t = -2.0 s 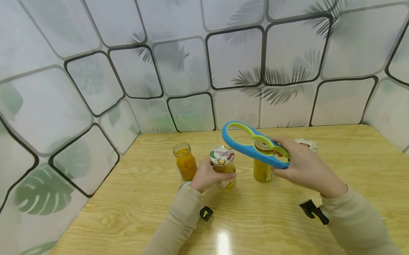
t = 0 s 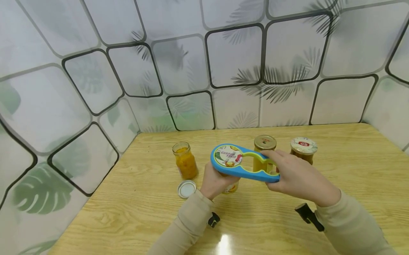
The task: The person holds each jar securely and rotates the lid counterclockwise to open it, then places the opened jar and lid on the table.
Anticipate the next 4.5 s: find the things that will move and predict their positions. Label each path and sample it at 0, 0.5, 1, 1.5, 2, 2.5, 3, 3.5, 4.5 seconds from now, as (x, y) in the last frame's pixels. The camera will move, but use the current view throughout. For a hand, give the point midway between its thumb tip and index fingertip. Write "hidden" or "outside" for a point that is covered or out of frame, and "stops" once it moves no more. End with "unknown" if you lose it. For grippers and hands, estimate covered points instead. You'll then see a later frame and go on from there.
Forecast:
blue and green jar opener: (247, 164) (247, 163) (247, 163) (250, 166) (252, 169) (255, 173) (257, 177) (258, 180) (258, 181)
short glass jar of mixed fruit: (230, 183) (230, 183) (231, 183) (233, 186) (234, 192) (235, 196) (236, 200) (237, 204) (239, 207)
white fruit-print jar lid: (228, 156) (228, 156) (229, 157) (231, 160) (233, 163) (234, 168) (235, 174) (236, 177) (236, 179)
left hand: (238, 164) (237, 164) (238, 164) (241, 167) (241, 172) (242, 178) (243, 184) (243, 189) (242, 192)
right hand: (262, 167) (263, 167) (268, 170) (272, 172) (276, 172) stops

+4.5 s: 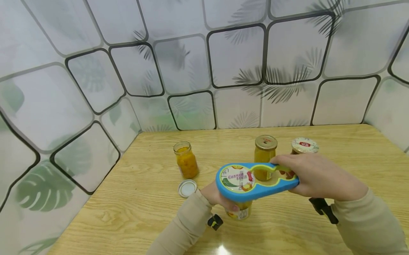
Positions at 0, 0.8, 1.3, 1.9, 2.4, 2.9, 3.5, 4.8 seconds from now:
blue and green jar opener: (259, 181) (258, 177) (261, 165) (265, 158) (264, 160) (265, 161) (264, 161) (252, 186)
short glass jar of mixed fruit: (239, 207) (238, 199) (235, 183) (228, 174) (227, 174) (227, 173) (227, 170) (225, 162)
white fruit-print jar lid: (237, 178) (237, 172) (241, 156) (246, 149) (247, 151) (247, 152) (246, 153) (229, 184)
left hand: (243, 192) (248, 191) (244, 176) (235, 170) (233, 171) (233, 169) (228, 171) (221, 161)
right hand: (277, 175) (278, 176) (281, 168) (283, 165) (284, 167) (284, 168) (284, 168) (266, 191)

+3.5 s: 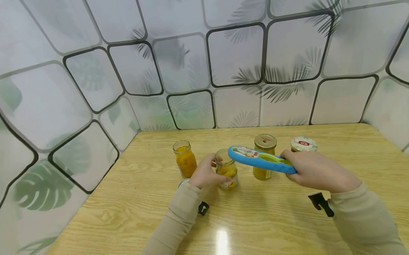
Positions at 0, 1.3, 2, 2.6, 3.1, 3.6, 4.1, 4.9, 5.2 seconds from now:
blue and green jar opener: (264, 160) (252, 185) (249, 192) (249, 192) (248, 192) stops
short glass jar of mixed fruit: (226, 169) (224, 161) stops
white fruit-print jar lid: (246, 152) (228, 183) (225, 192) (225, 192) (225, 192) stops
left hand: (227, 170) (220, 160) stops
right hand: (283, 167) (265, 190) (261, 195) (261, 195) (259, 195) (257, 194) (256, 193) (255, 194) (254, 195)

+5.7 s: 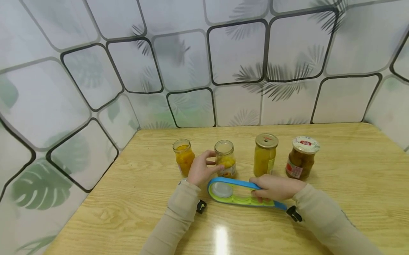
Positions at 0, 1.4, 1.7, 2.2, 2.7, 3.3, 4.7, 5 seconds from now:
blue and green jar opener: (245, 192) (248, 200) (248, 199) (248, 198) (252, 179) (260, 152) (281, 122) (284, 119)
white fruit-print jar lid: (222, 189) (226, 194) (229, 190) (227, 194) (222, 202) stops
left hand: (221, 159) (221, 160) (221, 159) (221, 160) (219, 160) (221, 160) (219, 149) (239, 158)
right hand: (252, 194) (257, 197) (255, 196) (256, 197) (264, 185) (277, 161) (295, 141) (299, 136)

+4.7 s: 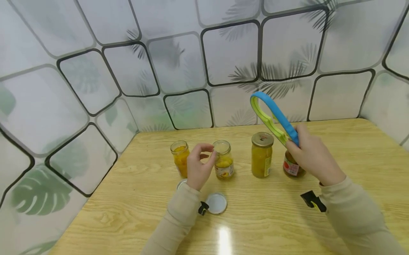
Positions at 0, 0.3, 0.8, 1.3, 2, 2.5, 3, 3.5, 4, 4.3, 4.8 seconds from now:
blue and green jar opener: (275, 120) (278, 118) (279, 117) (278, 121) (264, 145) (269, 154) (260, 159) (261, 160) (260, 161) stops
tall glass jar of yellow fruit: (261, 159) (261, 159) (261, 159) (262, 161) (255, 177) (255, 180) (258, 185) (259, 187) stops
gold metal jar lid: (263, 140) (263, 140) (263, 140) (263, 140) (255, 156) (254, 157) (258, 160) stops
left hand: (215, 149) (235, 158) (256, 144) (264, 147) (257, 162) (262, 167) (267, 170) (266, 171) stops
right hand: (289, 139) (293, 133) (295, 133) (291, 136) (284, 151) (286, 160) (278, 161) (279, 158) (277, 160) (277, 162) (276, 165)

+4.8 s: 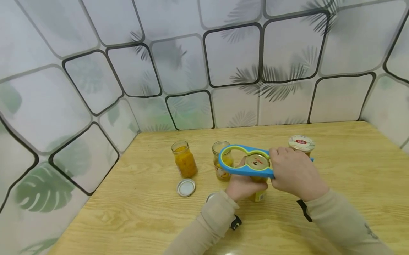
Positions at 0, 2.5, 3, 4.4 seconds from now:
blue and green jar opener: (258, 163) (258, 180) (258, 175) (266, 153)
tall glass jar of yellow fruit: (258, 188) (261, 206) (262, 200) (259, 184)
gold metal jar lid: (257, 162) (264, 176) (263, 172) (270, 152)
left hand: (264, 174) (275, 192) (275, 191) (269, 175)
right hand: (276, 166) (283, 172) (281, 173) (288, 164)

